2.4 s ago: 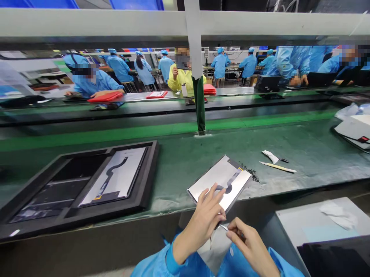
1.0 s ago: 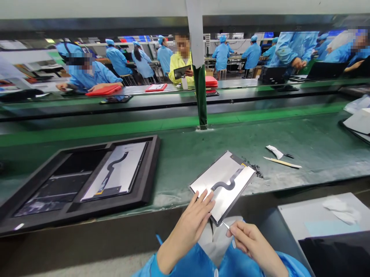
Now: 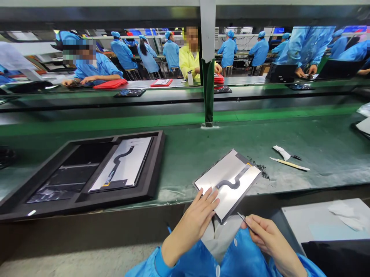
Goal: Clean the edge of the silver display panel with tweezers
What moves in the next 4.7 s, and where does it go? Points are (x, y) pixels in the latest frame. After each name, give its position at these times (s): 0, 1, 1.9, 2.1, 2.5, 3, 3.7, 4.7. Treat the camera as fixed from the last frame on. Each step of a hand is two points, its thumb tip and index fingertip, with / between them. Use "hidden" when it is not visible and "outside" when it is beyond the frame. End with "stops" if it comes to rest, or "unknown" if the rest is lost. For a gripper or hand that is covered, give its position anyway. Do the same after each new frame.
metal tweezers: (244, 220) (238, 225) (226, 231) (228, 233) (228, 232) (229, 234) (254, 228) (275, 233)
left hand: (212, 211)/(222, 199) (217, 216)/(223, 213) (216, 212)/(219, 219) (211, 221)/(216, 229) (220, 213)/(223, 220) (212, 212)/(218, 197) (232, 210)/(236, 200) (225, 206)/(235, 200)
right hand: (246, 215)/(242, 230) (242, 226)/(245, 235) (230, 229)/(227, 237) (229, 228)/(225, 237) (230, 232)/(225, 243) (232, 230)/(226, 242) (258, 228)/(247, 238) (280, 230)/(265, 238)

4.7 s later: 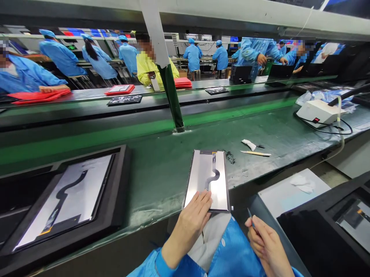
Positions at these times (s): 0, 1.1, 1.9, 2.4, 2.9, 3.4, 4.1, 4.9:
silver display panel with black ribbon cable: (208, 179) (207, 180) (207, 179) (207, 180) (208, 180) (210, 181) (215, 180) (216, 180)
metal tweezers: (251, 219) (257, 218) (223, 223) (226, 218) (229, 220) (231, 220) (236, 215) (253, 213)
left hand: (206, 209)/(214, 200) (211, 213)/(214, 202) (216, 204)/(219, 212) (218, 205)/(219, 211) (219, 211)/(223, 216) (222, 210)/(226, 216) (203, 212)/(209, 196) (202, 212)/(207, 196)
right hand: (254, 215)/(245, 227) (260, 215)/(252, 225) (225, 226)/(222, 229) (227, 220)/(223, 227) (229, 221)/(228, 231) (230, 219)/(227, 228) (238, 214)/(233, 226) (256, 212)/(248, 224)

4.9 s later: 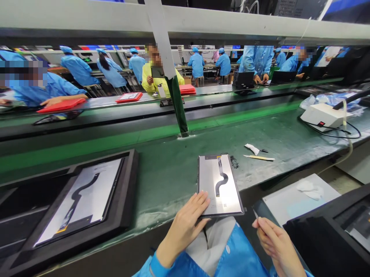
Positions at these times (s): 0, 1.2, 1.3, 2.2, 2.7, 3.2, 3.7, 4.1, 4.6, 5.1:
metal tweezers: (257, 218) (286, 196) (288, 195) (239, 203) (237, 210) (238, 206) (237, 209) (241, 205) (251, 198) (263, 189)
black adhesive scrap: hidden hidden hidden hidden hidden hidden hidden hidden (249, 191) (259, 182)
left hand: (206, 215)/(211, 199) (211, 212)/(214, 197) (211, 211)/(214, 196) (225, 198)/(228, 204) (222, 202)/(227, 207) (221, 200)/(227, 204) (222, 213)/(219, 191) (218, 209)/(217, 187) stops
right hand: (260, 217)/(253, 229) (288, 196)/(278, 203) (290, 195)/(280, 202) (242, 200)/(240, 205) (241, 206)/(234, 215) (240, 206)/(235, 213) (240, 206)/(232, 213) (243, 202)/(236, 210) (253, 195)/(245, 203) (267, 187)/(258, 195)

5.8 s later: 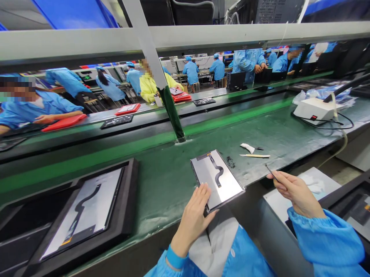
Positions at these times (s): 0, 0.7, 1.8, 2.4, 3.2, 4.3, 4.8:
metal tweezers: (273, 175) (284, 163) (225, 209) (225, 206) (228, 204) (251, 187) (261, 174)
black adhesive scrap: (266, 165) (277, 154) hidden hidden (224, 199) (245, 179) (255, 167)
left hand: (214, 207)/(213, 187) (214, 207)/(212, 187) (216, 193)/(220, 198) (218, 193)/(220, 196) (219, 214)/(216, 189) (207, 208)/(216, 189) (206, 209)/(216, 189)
right hand: (273, 170)/(267, 178) (282, 158)/(278, 167) (225, 209)/(228, 221) (226, 206)/(228, 214) (229, 203)/(227, 213) (249, 183)/(248, 192) (259, 171)/(258, 179)

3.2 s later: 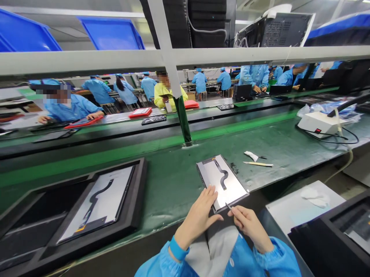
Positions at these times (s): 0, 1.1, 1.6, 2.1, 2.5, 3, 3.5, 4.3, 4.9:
metal tweezers: (230, 208) (253, 192) (263, 181) (271, 172) (278, 165) (252, 178) (237, 180) (257, 175) (257, 177)
black adhesive scrap: (226, 203) (247, 184) (258, 173) (266, 164) (273, 157) (246, 170) (232, 177) hidden hidden
left hand: (221, 218)/(219, 193) (209, 211)/(219, 193) (208, 212)/(219, 193) (208, 212)/(219, 193) (211, 211)/(219, 192) (217, 211)/(219, 205) (227, 175)/(227, 177) (228, 141)/(230, 143) (241, 157)/(239, 153)
right hand: (232, 206)/(228, 217) (252, 187)/(250, 198) (262, 176)/(260, 186) unknown

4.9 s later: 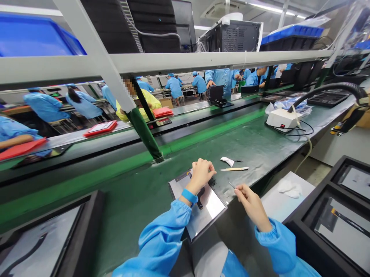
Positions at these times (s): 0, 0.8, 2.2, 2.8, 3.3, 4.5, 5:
metal tweezers: (234, 187) (200, 156) (200, 163) (183, 176) (219, 232) (230, 220) (231, 221)
pale wooden scraper stick: (234, 169) (233, 172) (221, 171) (229, 175) (236, 171) stops
left hand: (217, 167)/(214, 163) (209, 160)/(209, 160) (206, 162)/(208, 166) (189, 176)/(188, 174) (207, 237)/(215, 242) (206, 188)/(206, 198) (209, 171)/(211, 175)
right hand: (235, 187)/(236, 194) (230, 168)/(229, 173) (216, 170)/(215, 174) (220, 173)/(217, 171) (226, 223)/(218, 232) (233, 227)/(228, 227) (234, 228)/(229, 228)

